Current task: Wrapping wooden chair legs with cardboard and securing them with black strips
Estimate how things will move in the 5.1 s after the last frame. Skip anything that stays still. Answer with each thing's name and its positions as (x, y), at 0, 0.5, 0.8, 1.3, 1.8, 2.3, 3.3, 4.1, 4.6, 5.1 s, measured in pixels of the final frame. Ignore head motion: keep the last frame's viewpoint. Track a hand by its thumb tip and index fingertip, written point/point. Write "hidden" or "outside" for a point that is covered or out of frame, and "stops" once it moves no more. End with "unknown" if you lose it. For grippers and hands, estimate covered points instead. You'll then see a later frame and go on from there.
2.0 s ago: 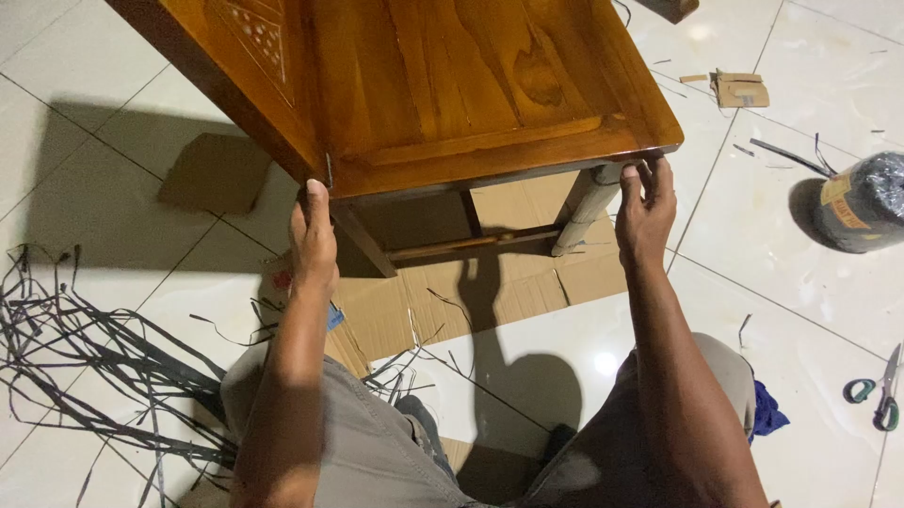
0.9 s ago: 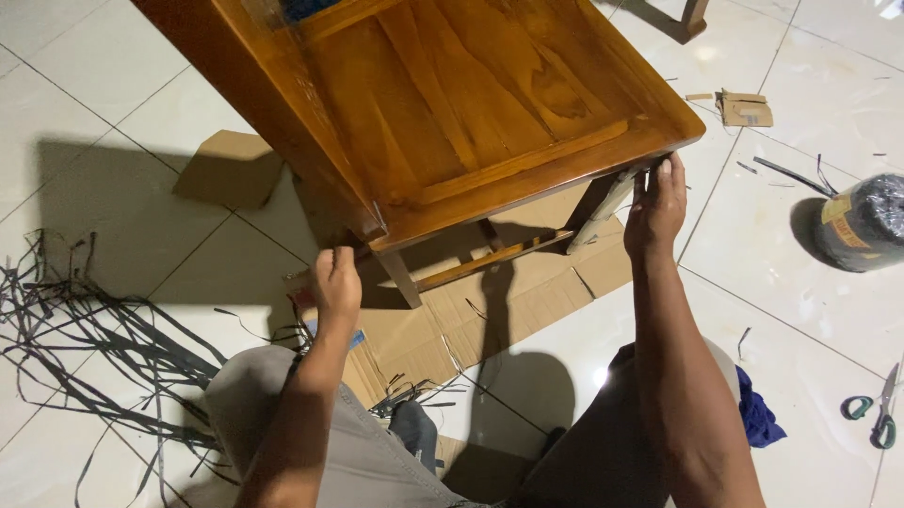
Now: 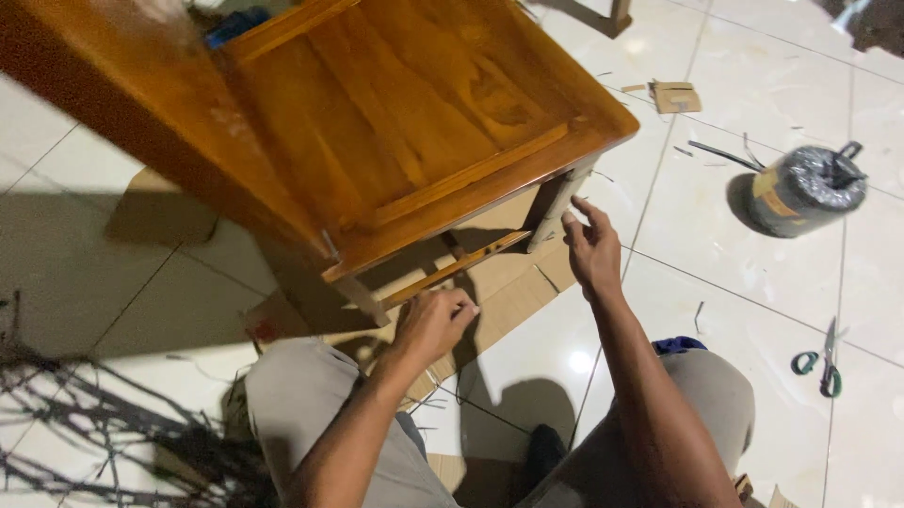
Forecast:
long folded cardboard sleeve: hidden hidden hidden hidden outside outside outside outside outside (805, 507)
left hand: (466, 309)/(467, 313) (535, 334)/(529, 342) (543, 360)/(537, 361) (613, 421)/(606, 420) (626, 440)/(617, 433) (586, 444)/(581, 435) (585, 444)/(581, 438) (597, 460)/(593, 455) (609, 469)/(606, 465) (649, 469)/(655, 443)
right hand: (565, 216)/(575, 199) (578, 298)/(582, 285) (577, 350)/(579, 341) (565, 424)/(568, 415) (628, 469)/(628, 462) (618, 495)/(623, 491) (636, 473)/(643, 475) outside outside (728, 465)/(732, 452)

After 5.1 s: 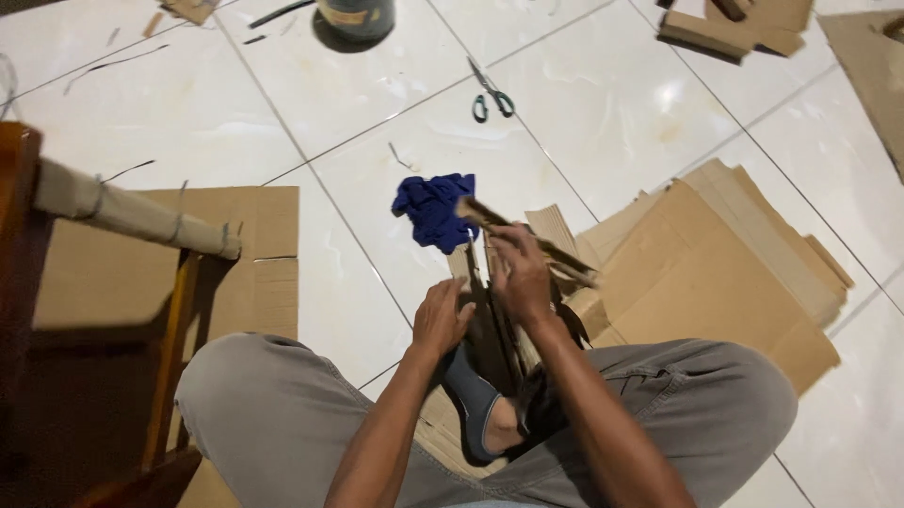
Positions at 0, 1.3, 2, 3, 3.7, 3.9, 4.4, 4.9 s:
long folded cardboard sleeve: (527, 243) (132, 424) (168, 414) (156, 379) (152, 350) (150, 349) (144, 349) (154, 350)
left hand: (470, 304)/(462, 280) (232, 390)/(203, 376) (213, 392)/(206, 376) (193, 334)/(212, 340) (189, 380)/(158, 370) (182, 377)/(151, 372) (182, 379)/(157, 362) (178, 397)/(171, 385)
right hand: (496, 252)/(489, 241) (173, 413)/(189, 407) (249, 236)/(266, 247) (224, 331)/(192, 321) (199, 297)/(179, 298) (200, 300)/(176, 293) (178, 308)/(172, 302) (181, 310)/(173, 309)

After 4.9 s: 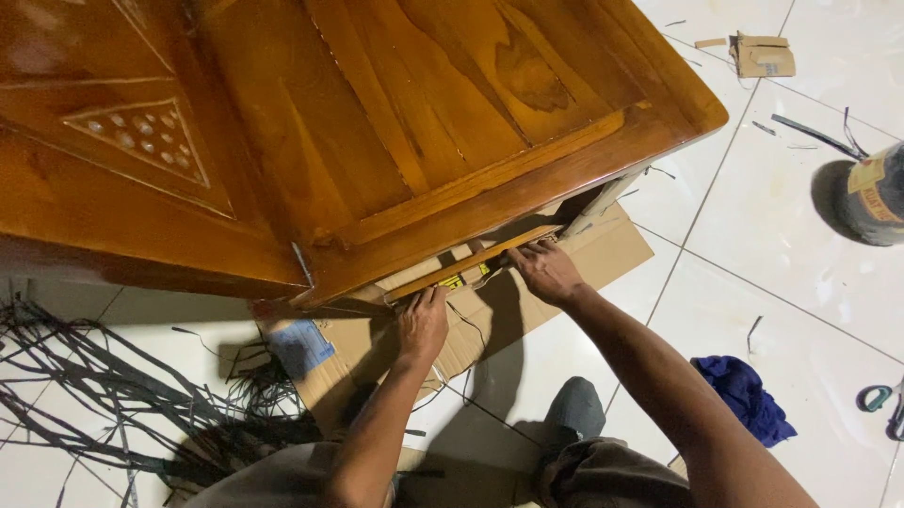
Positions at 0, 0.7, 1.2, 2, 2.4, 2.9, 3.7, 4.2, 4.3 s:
thin black tying strip: (479, 334) (479, 334) (479, 334) (479, 334) (479, 334) (479, 334) (456, 367) (466, 365) (467, 364)
left hand: (439, 305)/(445, 294) (434, 279)/(439, 260) (442, 287)/(435, 275) (445, 299)/(432, 287) (444, 307)/(430, 288) (407, 360)/(409, 345) (442, 363)/(445, 357) (453, 363)/(455, 357) (453, 362)/(456, 357)
right hand: (518, 266)/(510, 255) (517, 255)/(510, 249) (517, 244)/(509, 235) (511, 268)/(507, 258) (518, 290)/(511, 263) (482, 340)/(474, 323) (490, 358)/(476, 352) (496, 399)/(481, 375) (488, 392)/(478, 370)

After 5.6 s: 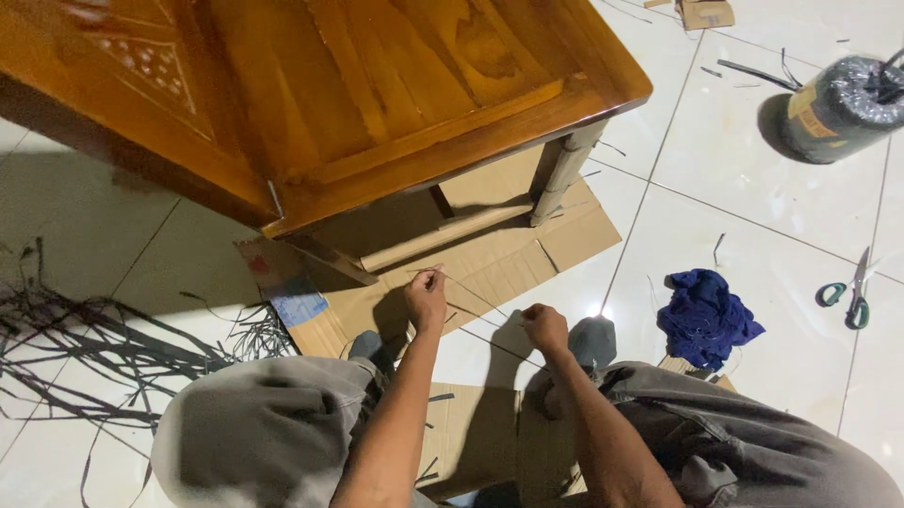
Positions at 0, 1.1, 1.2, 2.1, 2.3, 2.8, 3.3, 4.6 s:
thin black tying strip: (477, 296) (535, 266) (533, 266) (506, 225) (504, 227) (505, 226) (517, 230) (516, 232)
left hand: (441, 275)/(443, 274) (506, 225)/(504, 197) (499, 229)/(494, 212) (495, 225)/(489, 222) (500, 218)/(490, 228) (498, 219)/(487, 228) (494, 228)/(506, 220) (504, 238)/(505, 225)
right hand: (524, 324)/(523, 314) (541, 283)/(530, 291) (532, 285)/(523, 291) (513, 204)/(510, 207) (508, 202)/(504, 207) (511, 217)/(509, 224) (523, 232)/(518, 237) (528, 231)/(530, 219)

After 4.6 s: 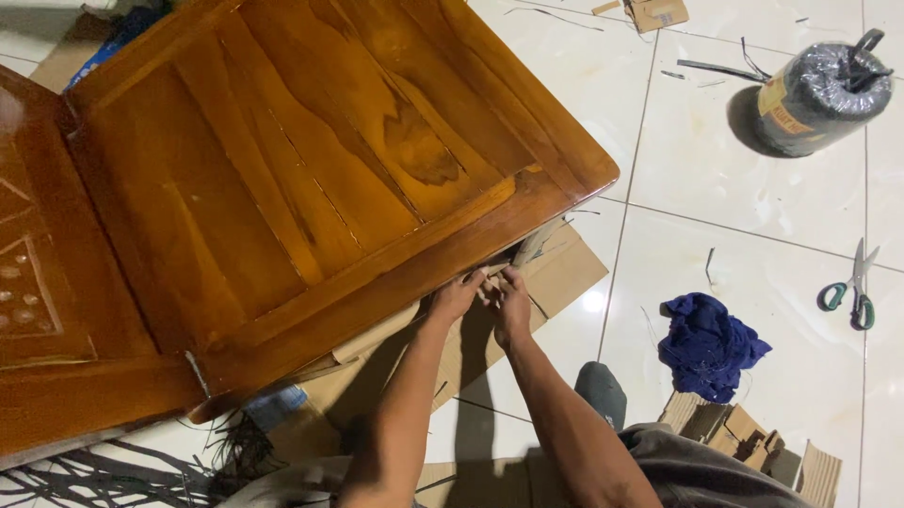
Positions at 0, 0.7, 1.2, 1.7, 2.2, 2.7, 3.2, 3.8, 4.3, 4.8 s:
left hand: (478, 284)/(477, 270) (482, 278)/(473, 281) (465, 280)/(473, 269) (469, 273)/(464, 278) (474, 266)/(474, 268) (479, 269)/(468, 276) (485, 271)/(461, 275) (484, 279)/(466, 274) (482, 274)/(466, 275) (477, 266)/(469, 276)
right hand: (500, 284)/(501, 266) (479, 283)/(479, 286) (488, 282)/(490, 290) (498, 286)/(500, 288) (498, 285)/(495, 292) (504, 284)/(503, 290) (496, 286)/(498, 287) (493, 277)/(490, 273) stops

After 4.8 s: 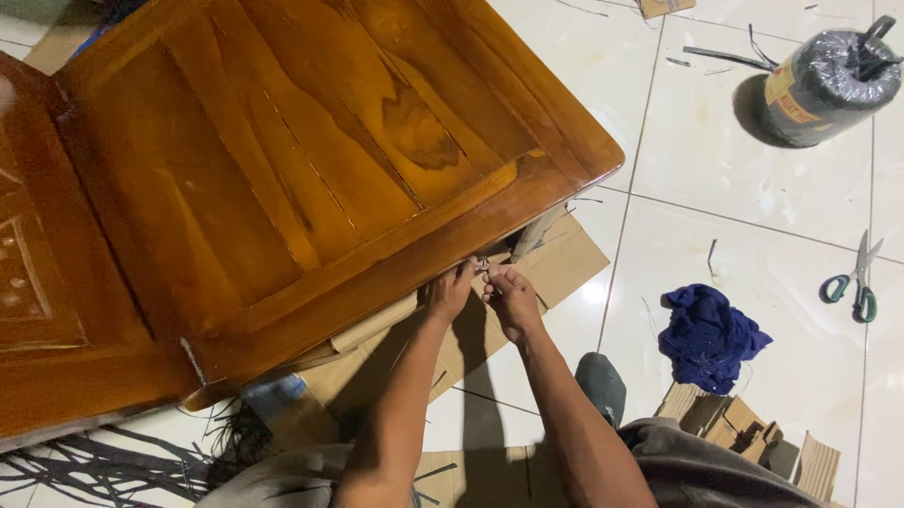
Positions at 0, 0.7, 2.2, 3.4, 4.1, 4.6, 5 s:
left hand: (476, 263)/(468, 274) (460, 274)/(473, 262) (464, 282)/(474, 269) (464, 281)/(464, 274) (469, 272)/(460, 276) (475, 282)/(470, 276) (467, 275)/(466, 272)

